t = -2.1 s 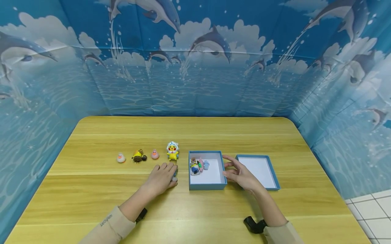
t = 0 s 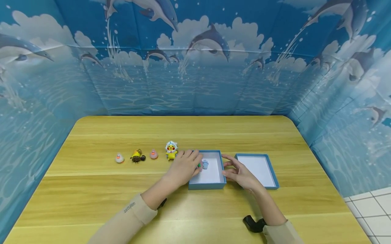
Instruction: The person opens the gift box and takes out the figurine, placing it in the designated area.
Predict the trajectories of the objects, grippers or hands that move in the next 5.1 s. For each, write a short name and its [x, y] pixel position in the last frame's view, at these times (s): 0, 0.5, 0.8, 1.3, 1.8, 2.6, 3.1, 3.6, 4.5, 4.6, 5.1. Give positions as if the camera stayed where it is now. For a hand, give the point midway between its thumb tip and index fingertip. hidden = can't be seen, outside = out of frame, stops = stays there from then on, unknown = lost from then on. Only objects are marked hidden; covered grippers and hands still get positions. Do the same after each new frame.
left hand: [207, 163] [217, 167] [217, 165] [215, 165] [215, 165] [217, 164] [216, 165] [216, 164] [215, 162] [213, 161] [196, 162]

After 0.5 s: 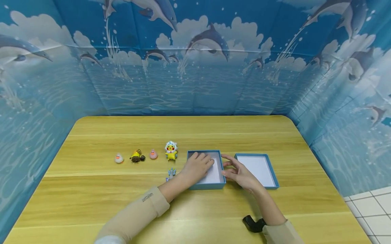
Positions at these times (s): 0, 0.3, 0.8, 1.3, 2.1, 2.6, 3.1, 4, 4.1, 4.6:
left hand: [217, 167] [216, 165] [215, 165] [214, 165] [216, 164] [215, 165] [216, 164] [215, 162] [213, 161] [196, 162]

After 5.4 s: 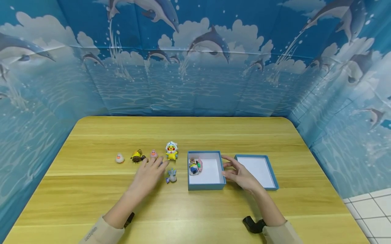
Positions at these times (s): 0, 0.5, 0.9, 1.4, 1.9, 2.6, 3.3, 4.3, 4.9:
pink figurine with green wings: [199, 166] [199, 166] [199, 166] [199, 166] [199, 166] [199, 166] [199, 166] [200, 166] [209, 171]
left hand: [171, 167] [166, 173] [166, 175] [165, 175] [165, 176] [167, 172] [190, 163] [205, 164] [211, 166]

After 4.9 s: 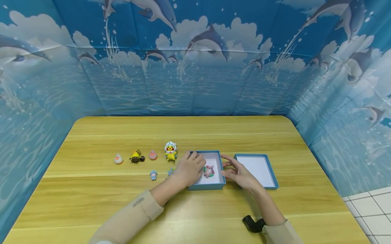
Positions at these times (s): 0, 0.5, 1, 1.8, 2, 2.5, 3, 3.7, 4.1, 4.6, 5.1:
pink figurine with green wings: [209, 171] [209, 172] [210, 172] [210, 172] [210, 172] [211, 169] [211, 167] [195, 163] [177, 161] [155, 168] [140, 174]
left hand: [210, 166] [217, 171] [218, 174] [216, 172] [216, 171] [219, 170] [219, 166] [202, 161] [186, 160] [163, 166] [148, 173]

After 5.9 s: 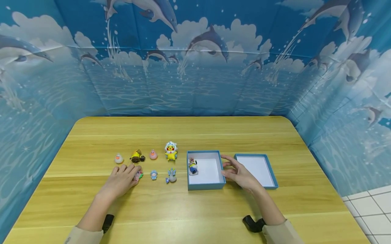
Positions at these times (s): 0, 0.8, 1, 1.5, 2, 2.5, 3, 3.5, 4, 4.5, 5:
yellow and blue figurine on a base: [193, 167] [193, 167] [193, 167] [193, 167] [193, 167] hidden hidden hidden hidden hidden [204, 168]
left hand: [146, 175] [146, 175] [147, 172] [169, 166] [196, 165] [207, 166] [208, 166] [208, 167] [216, 168] [219, 170] [215, 167]

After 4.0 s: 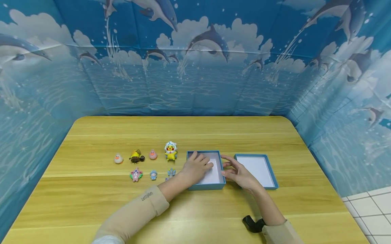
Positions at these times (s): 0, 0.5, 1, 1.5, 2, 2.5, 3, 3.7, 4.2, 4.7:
yellow and blue figurine on a base: hidden hidden [204, 169] [205, 168] [206, 169] [207, 169] [207, 169] [209, 166] [203, 163] [187, 160]
left hand: [216, 168] [219, 170] [214, 167] [213, 167] [215, 169] [215, 169] [215, 169] [217, 165] [211, 162] [194, 159]

